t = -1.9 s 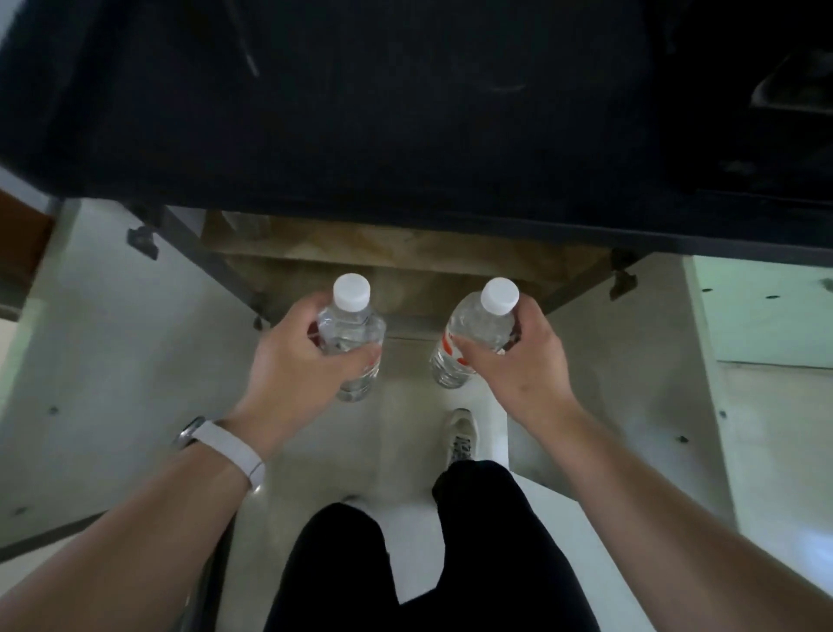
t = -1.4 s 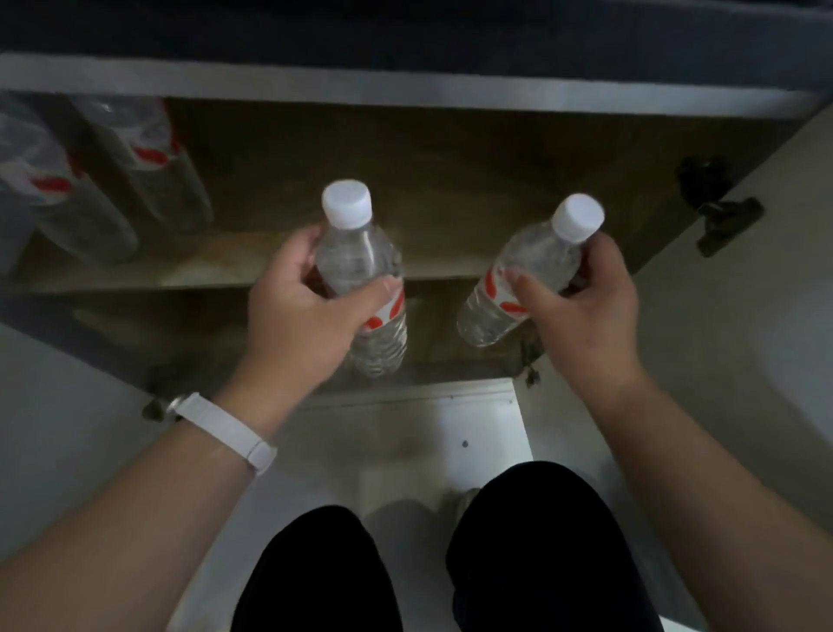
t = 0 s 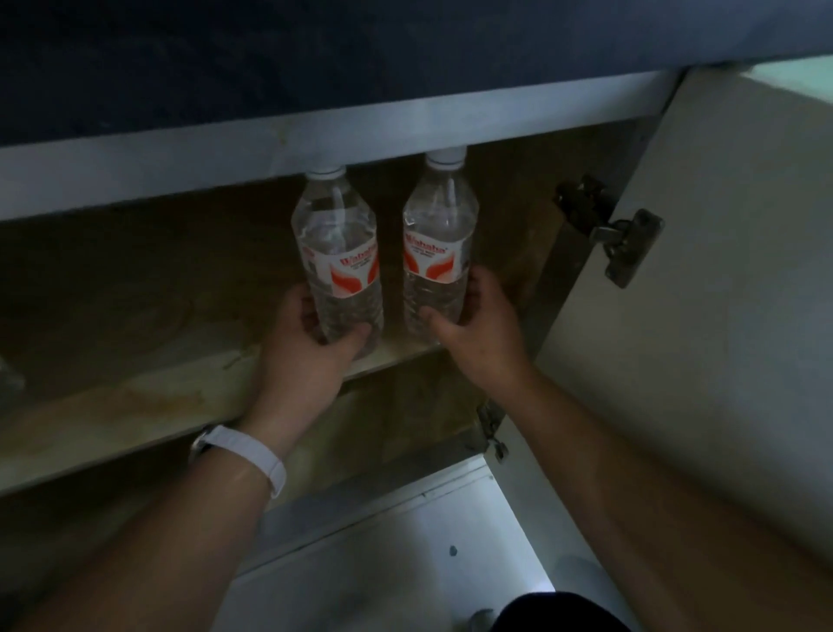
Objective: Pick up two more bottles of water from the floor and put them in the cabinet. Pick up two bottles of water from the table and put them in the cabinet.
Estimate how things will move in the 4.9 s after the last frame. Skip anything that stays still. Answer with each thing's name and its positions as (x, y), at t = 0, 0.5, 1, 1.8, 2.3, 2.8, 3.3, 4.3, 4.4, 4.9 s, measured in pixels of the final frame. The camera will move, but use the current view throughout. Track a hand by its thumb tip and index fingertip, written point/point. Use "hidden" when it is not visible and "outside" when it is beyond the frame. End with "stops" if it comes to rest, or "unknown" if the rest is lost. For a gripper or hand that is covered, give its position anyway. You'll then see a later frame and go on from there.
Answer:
clear water bottle with red label and white cap: (340, 261) (376, 224) (364, 237) (364, 237) hidden hidden hidden hidden hidden hidden
clear water bottle with red label and white cap: (437, 248) (447, 210) (434, 219) (434, 219) hidden hidden hidden hidden hidden hidden
left hand: (370, 325)/(333, 284) (397, 284)/(360, 247) (375, 314)/(355, 266) (86, 595)/(86, 491) unknown
right hand: (417, 306)/(449, 264) (426, 262)/(461, 230) (441, 275)/(463, 250) (236, 529)/(261, 430) unknown

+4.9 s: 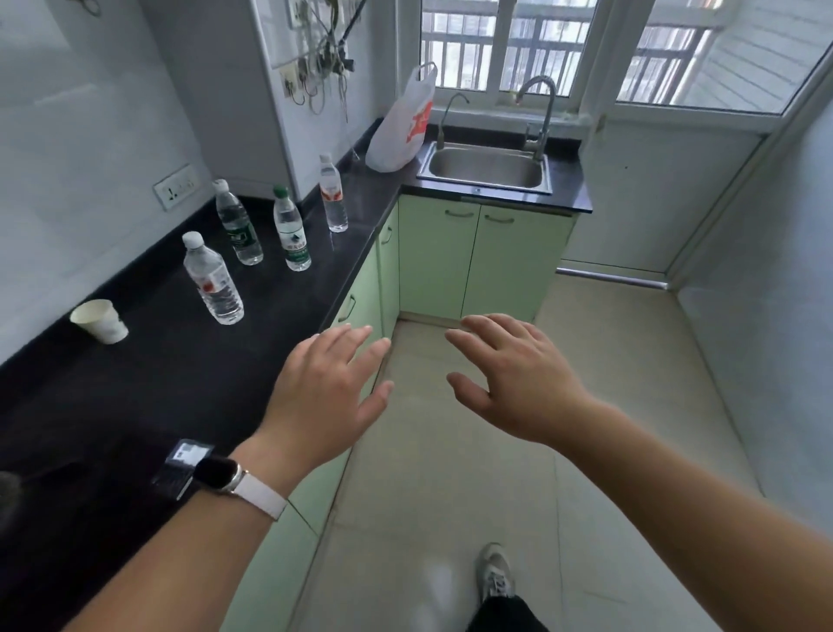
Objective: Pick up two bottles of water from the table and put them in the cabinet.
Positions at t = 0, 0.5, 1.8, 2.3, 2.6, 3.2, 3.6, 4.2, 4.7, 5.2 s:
water bottle with green cap and green-white label: (290, 232) (290, 232) (290, 232) (290, 232) (290, 233) (293, 231) (297, 233) (332, 318) (419, 458) outside
clear water bottle with red label and white cap: (333, 195) (333, 195) (333, 195) (333, 195) (333, 193) (327, 196) (314, 208) (314, 261) (339, 369) (323, 601)
left hand: (382, 383)/(373, 348) (423, 263)/(409, 246) (327, 198)/(311, 196) (307, 216)/(280, 214) (304, 212)/(285, 210) (306, 207)/(288, 208) (311, 208)/(294, 204) (349, 279)/(325, 283) (426, 395)/(414, 439) (459, 622)/outside
right hand: (454, 378)/(457, 339) (472, 265)/(466, 247) (380, 185)/(375, 180) (350, 184)/(348, 173) (337, 184)/(335, 173) (331, 189)/(321, 174) (323, 197)/(307, 184) (331, 250)/(304, 235) (372, 352)/(335, 342) (368, 575)/(309, 594)

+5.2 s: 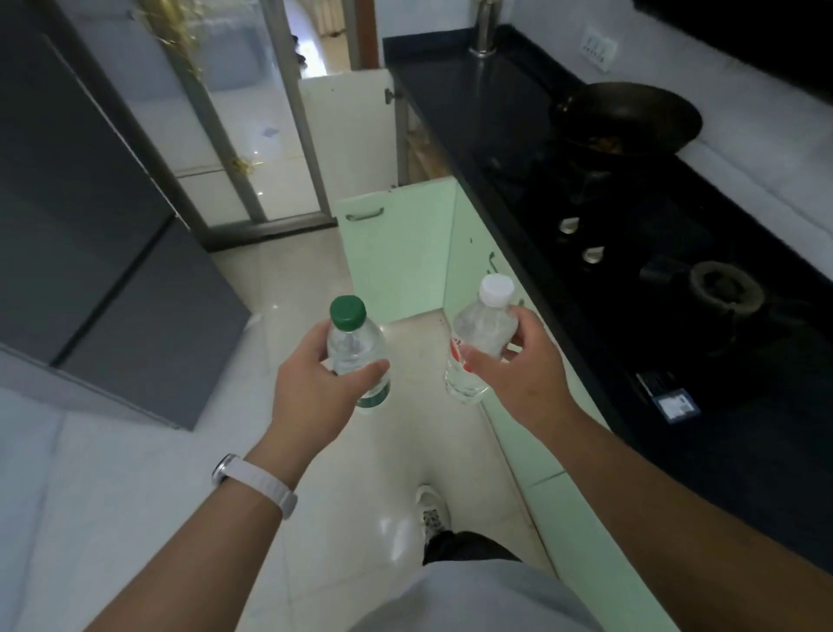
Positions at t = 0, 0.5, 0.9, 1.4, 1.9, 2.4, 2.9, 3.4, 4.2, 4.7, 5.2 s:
water bottle with green cap and green-white label: (358, 352) (267, 242) (188, 206) (134, 160) (191, 115) (272, 70) (315, 65) (326, 41) (371, 97) (406, 154) (431, 145)
clear water bottle with red label and white cap: (478, 339) (379, 217) (286, 181) (220, 136) (260, 104) (326, 72) (358, 65) (337, 25) (377, 92) (408, 157) (431, 154)
left hand: (382, 364)/(359, 330) (291, 254)/(266, 229) (216, 218)/(195, 196) (157, 173)/(145, 153) (206, 127)/(200, 111) (282, 81)/(279, 67) (321, 75)/(324, 64) (328, 46)/(337, 39) (370, 103)/(377, 94) (405, 159)/(411, 151) (429, 149)/(439, 137)
right hand: (459, 347)/(488, 316) (362, 224)/(384, 199) (266, 185)/(294, 166) (207, 141)/(237, 120) (251, 106)/(275, 94) (318, 77)/(338, 70) (354, 77)/(375, 69) (342, 46)/(354, 36) (376, 105)/(395, 108) (410, 170)/(421, 168) (437, 159)/(451, 157)

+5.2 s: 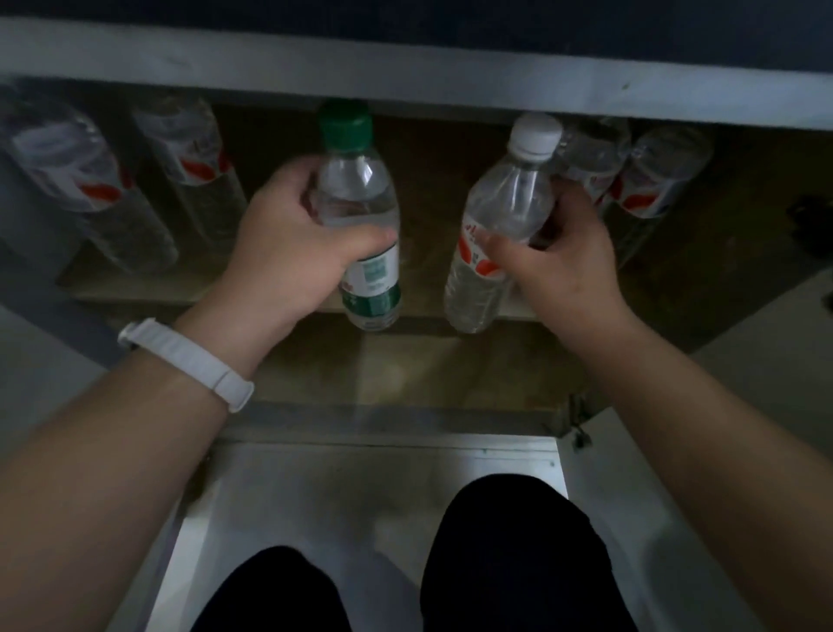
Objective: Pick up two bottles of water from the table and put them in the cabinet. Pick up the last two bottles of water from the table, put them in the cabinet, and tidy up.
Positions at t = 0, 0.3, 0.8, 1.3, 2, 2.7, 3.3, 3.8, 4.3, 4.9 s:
water bottle with green cap and green-white label: (361, 222) (377, 201) (388, 193) (390, 218) (390, 218) (390, 218) (390, 218) (390, 218) hidden hidden
clear water bottle with red label and white cap: (498, 228) (482, 195) (477, 187) (472, 190) (472, 190) hidden hidden hidden hidden hidden
left hand: (394, 231)/(361, 169) (411, 189)/(380, 143) (418, 177)/(387, 133) (381, 276)/(366, 207) (256, 293)/(277, 218) unknown
right hand: (478, 232)/(518, 183) (463, 165)/(497, 132) (461, 156)/(499, 117) (480, 257)/(498, 214) (482, 337)/(495, 272) unknown

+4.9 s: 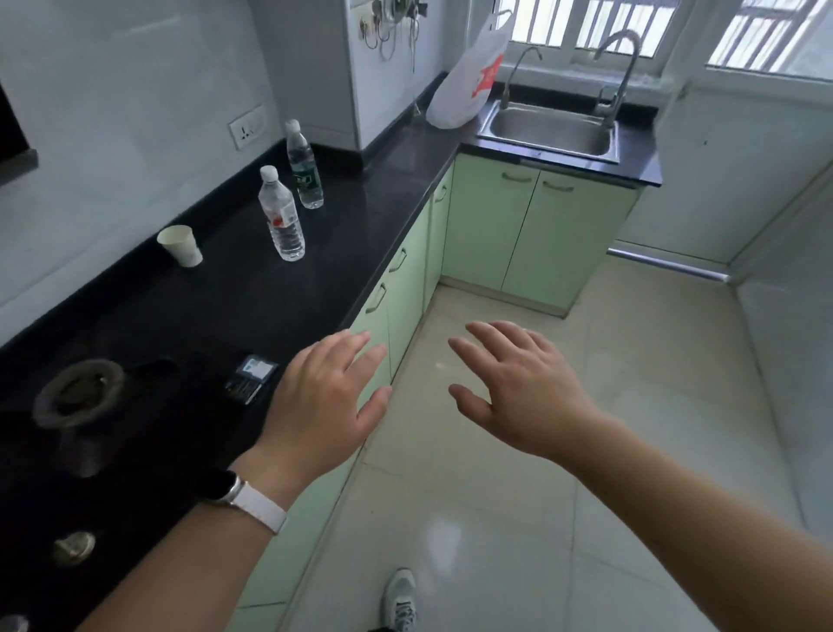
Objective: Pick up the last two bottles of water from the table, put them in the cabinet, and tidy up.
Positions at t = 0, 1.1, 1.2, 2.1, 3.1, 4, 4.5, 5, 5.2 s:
clear water bottle with red label and white cap: (281, 215) (281, 215) (281, 215) (281, 215) (282, 215) (273, 219) (302, 218) (346, 238) (365, 261)
water bottle with dark green label and white-green cap: (303, 167) (303, 167) (303, 167) (303, 167) (303, 167) (300, 164) (309, 162) (331, 180) (348, 195)
left hand: (379, 387)/(372, 354) (449, 199)/(435, 188) (449, 192)/(434, 182) (358, 160)/(341, 157) (294, 185)/(262, 184) (288, 192)/(257, 184) (315, 185)/(287, 181) (353, 197)/(328, 202) (372, 217)/(352, 227)
right hand: (457, 388)/(463, 344) (501, 187)/(494, 175) (498, 179)/(488, 168) (393, 139)/(383, 132) (314, 137)/(301, 128) (298, 161)/(289, 152) (311, 155)/(294, 150) (341, 173)/(314, 170) (360, 189)/(332, 185)

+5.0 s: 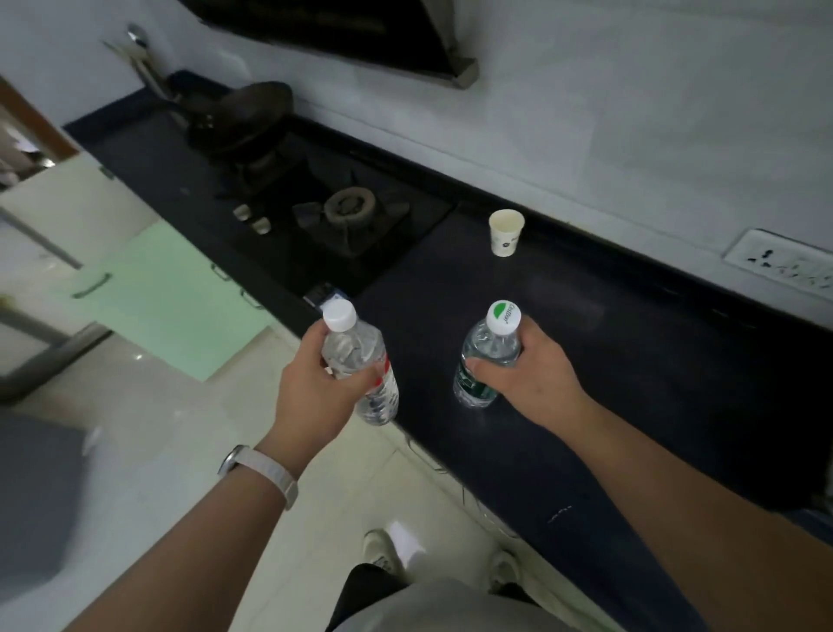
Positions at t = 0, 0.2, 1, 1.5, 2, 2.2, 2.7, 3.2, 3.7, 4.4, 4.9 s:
clear water bottle with red label and white cap: (359, 364) (305, 376) outside outside outside outside outside outside outside (4, 186) (43, 185)
water bottle with dark green label and white-green cap: (487, 356) (415, 368) (59, 399) (19, 356) (8, 274) outside outside outside outside (15, 164) (34, 170)
left hand: (379, 364)/(344, 318) (315, 380)/(276, 338) outside outside outside outside outside outside outside outside (5, 165)/(19, 159)
right hand: (468, 363)/(489, 323) (393, 379)/(413, 337) (14, 421)/(34, 387) outside/(2, 341) outside outside outside outside outside outside/(8, 150) (16, 160)/(28, 157)

